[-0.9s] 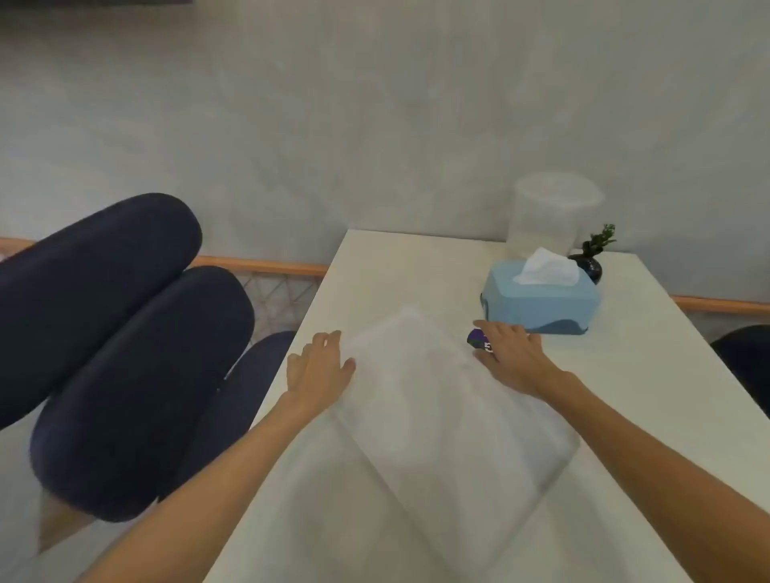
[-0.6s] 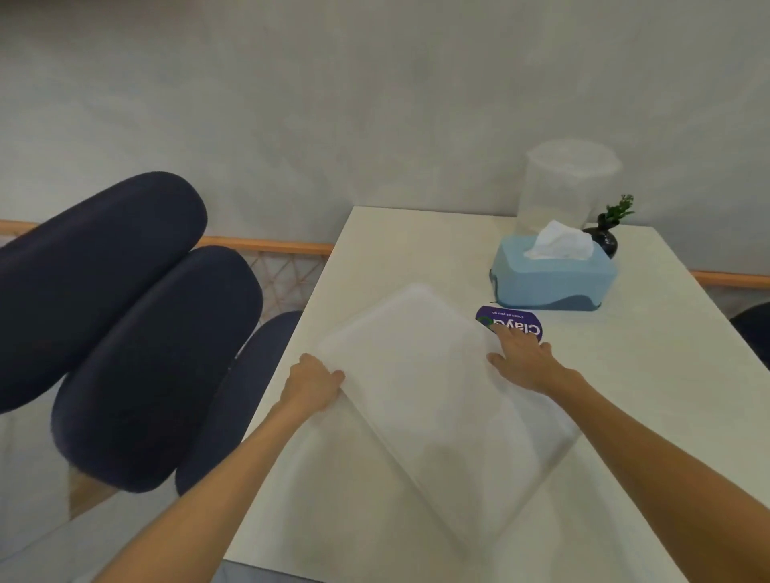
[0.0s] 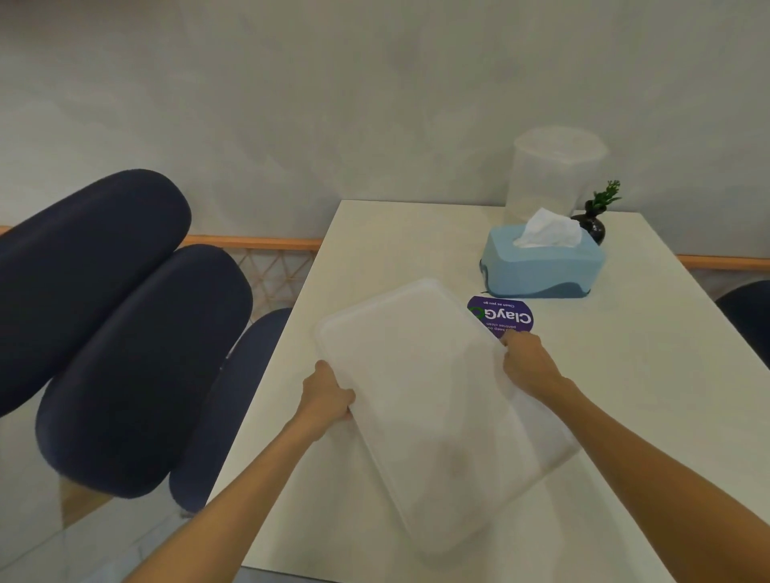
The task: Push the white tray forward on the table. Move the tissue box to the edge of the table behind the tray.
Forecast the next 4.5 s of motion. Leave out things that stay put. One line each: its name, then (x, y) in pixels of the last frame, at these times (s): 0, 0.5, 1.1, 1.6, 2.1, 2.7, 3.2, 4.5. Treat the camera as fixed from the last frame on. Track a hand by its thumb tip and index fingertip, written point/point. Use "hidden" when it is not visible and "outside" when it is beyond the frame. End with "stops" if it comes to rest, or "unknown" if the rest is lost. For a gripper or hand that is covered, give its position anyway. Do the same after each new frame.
white plastic tray: (436, 403) (385, 379) (367, 379) (363, 368) stops
light blue tissue box: (543, 261) (543, 261) (543, 261) (543, 261) (543, 261) (538, 257) (460, 231) (374, 206)
left hand: (349, 395)/(339, 378) (301, 346)/(307, 336) (290, 345)/(296, 330) (379, 292)/(379, 278) (503, 245)/(478, 251) (506, 245)/(496, 255) (425, 218)/(419, 226) (344, 187)/(344, 200)
right hand: (512, 355)/(508, 343) (459, 375)/(473, 370) (440, 378)/(455, 373) (516, 327)/(515, 329) (615, 257)/(615, 268) (589, 247)/(582, 246) (507, 223)/(505, 220) (403, 193)/(409, 200)

